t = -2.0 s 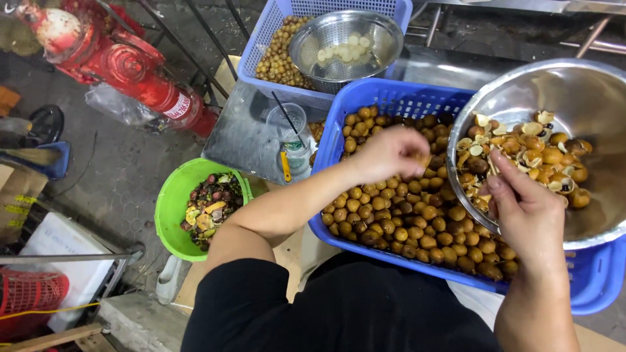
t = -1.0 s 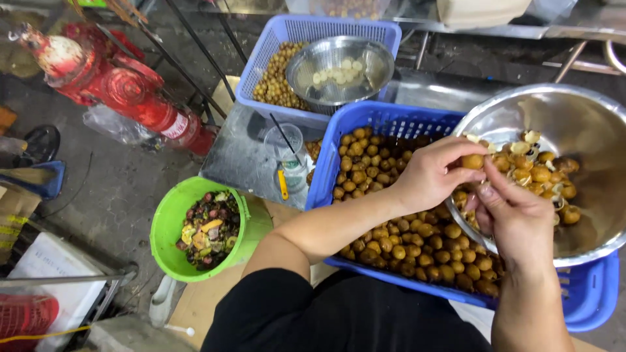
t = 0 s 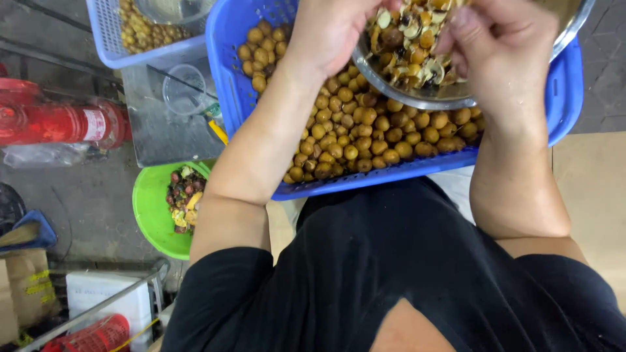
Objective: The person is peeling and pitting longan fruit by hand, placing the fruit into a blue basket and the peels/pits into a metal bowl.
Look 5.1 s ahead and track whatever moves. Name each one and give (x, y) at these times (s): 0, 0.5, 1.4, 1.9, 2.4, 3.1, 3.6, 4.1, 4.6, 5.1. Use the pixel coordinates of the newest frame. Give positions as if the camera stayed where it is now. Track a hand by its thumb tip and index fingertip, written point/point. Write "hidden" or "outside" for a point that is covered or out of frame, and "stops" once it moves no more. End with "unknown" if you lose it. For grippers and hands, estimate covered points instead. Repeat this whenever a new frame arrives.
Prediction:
thin metal pitting tool: hidden hidden (398, 47) outside (412, 14) (401, 32) (405, 25) (410, 17) (415, 9) outside
round brown longan: hidden hidden (377, 19) (390, 1) outside (393, 16) (395, 28) outside outside (395, 15)
right hand: (456, 12)/outside (453, 9)/(445, 35) (403, 59)/(392, 17) (448, 10)/outside (415, 31)/outside (406, 38)/(408, 20) (397, 51)/(411, 52) (432, 25)/outside (411, 31)/outside (429, 12)/outside

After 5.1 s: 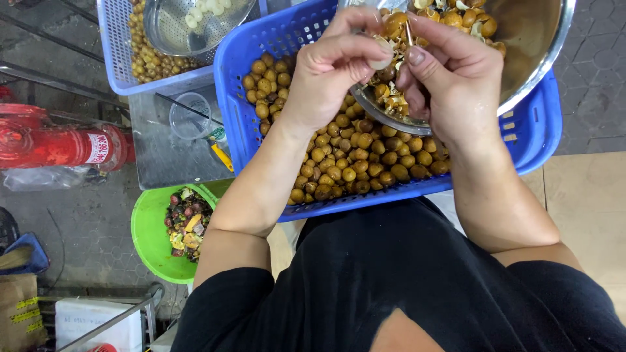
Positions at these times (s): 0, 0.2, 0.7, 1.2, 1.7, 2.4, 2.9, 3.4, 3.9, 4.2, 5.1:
thin metal pitting tool: (409, 35) (435, 21) (391, 62) hidden hidden (401, 55) (422, 44) (426, 41) (429, 38) hidden hidden
round brown longan: (379, 55) (360, 36) (376, 63) hidden hidden hidden hidden hidden hidden hidden hidden
round brown longan: hidden hidden hidden hidden (327, 6) (384, 28) (397, 22) (399, 33) (394, 26) (397, 37) (393, 68)
left hand: (375, 65)/(383, 52) (355, 46)/(353, 36) (377, 68)/(382, 65) (313, 65)/(317, 68) (322, 24)/outside (387, 51)/(379, 8) (403, 38)/(392, 10) (396, 49)/(398, 18) (384, 38)/(393, 5) (383, 34)/(397, 24) (381, 86)/(393, 70)
right hand: (409, 52)/(404, 22) (428, 41)/(431, 15) (392, 74)/(385, 47) (474, 58)/(466, 48) (413, 46)/(412, 6) (408, 70)/(403, 29) (429, 49)/(431, 9) (414, 59)/(415, 21) (432, 48)/(433, 11) (421, 63)/(417, 24) (452, 48)/(443, 23)

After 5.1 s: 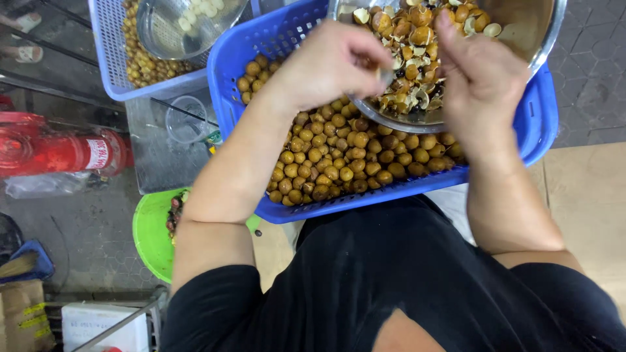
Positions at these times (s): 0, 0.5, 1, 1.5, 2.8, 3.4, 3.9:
thin metal pitting tool: hidden (405, 49) (411, 41) (406, 51) (496, 102) (512, 86) (514, 82)
round brown longan: (382, 72) (387, 33) (395, 25) (394, 32) (394, 51) (398, 50) (390, 49)
left hand: (372, 90)/(383, 74) (377, 43)/(385, 13) (386, 35)/(392, 11) (383, 38)/(393, 13) (384, 47)/(384, 35) (407, 62)/(407, 34) (400, 53)/(400, 31)
right hand: (440, 52)/(429, 28) (409, 62)/(401, 33) (411, 55)/(409, 30) (406, 62)/(407, 44) (394, 65)/(399, 59) (414, 58)/(422, 62) (411, 64)/(415, 63)

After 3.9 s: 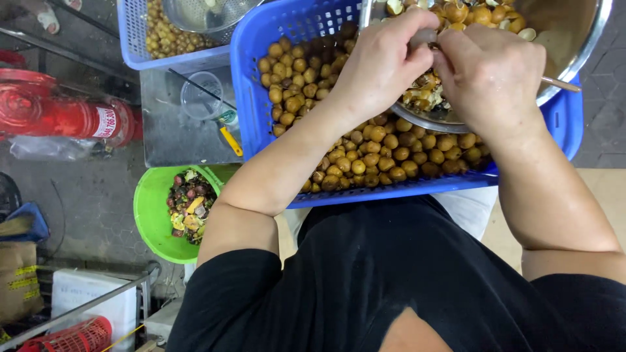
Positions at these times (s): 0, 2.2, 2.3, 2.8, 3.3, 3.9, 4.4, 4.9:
thin metal pitting tool: (556, 83) hidden (453, 135) (445, 97) (434, 42) hidden hidden (457, 46)
round brown longan: hidden (339, 26) (378, 43) (395, 45) (412, 23) (439, 20) (440, 12) (452, 29)
left hand: (433, 44)/(436, 21) (349, 39)/(346, 12) (383, 60)/(383, 28) (403, 62)/(399, 25) (418, 36)/(416, 1) (426, 42)/(435, 1) (424, 33)/outside (444, 43)/(452, 10)

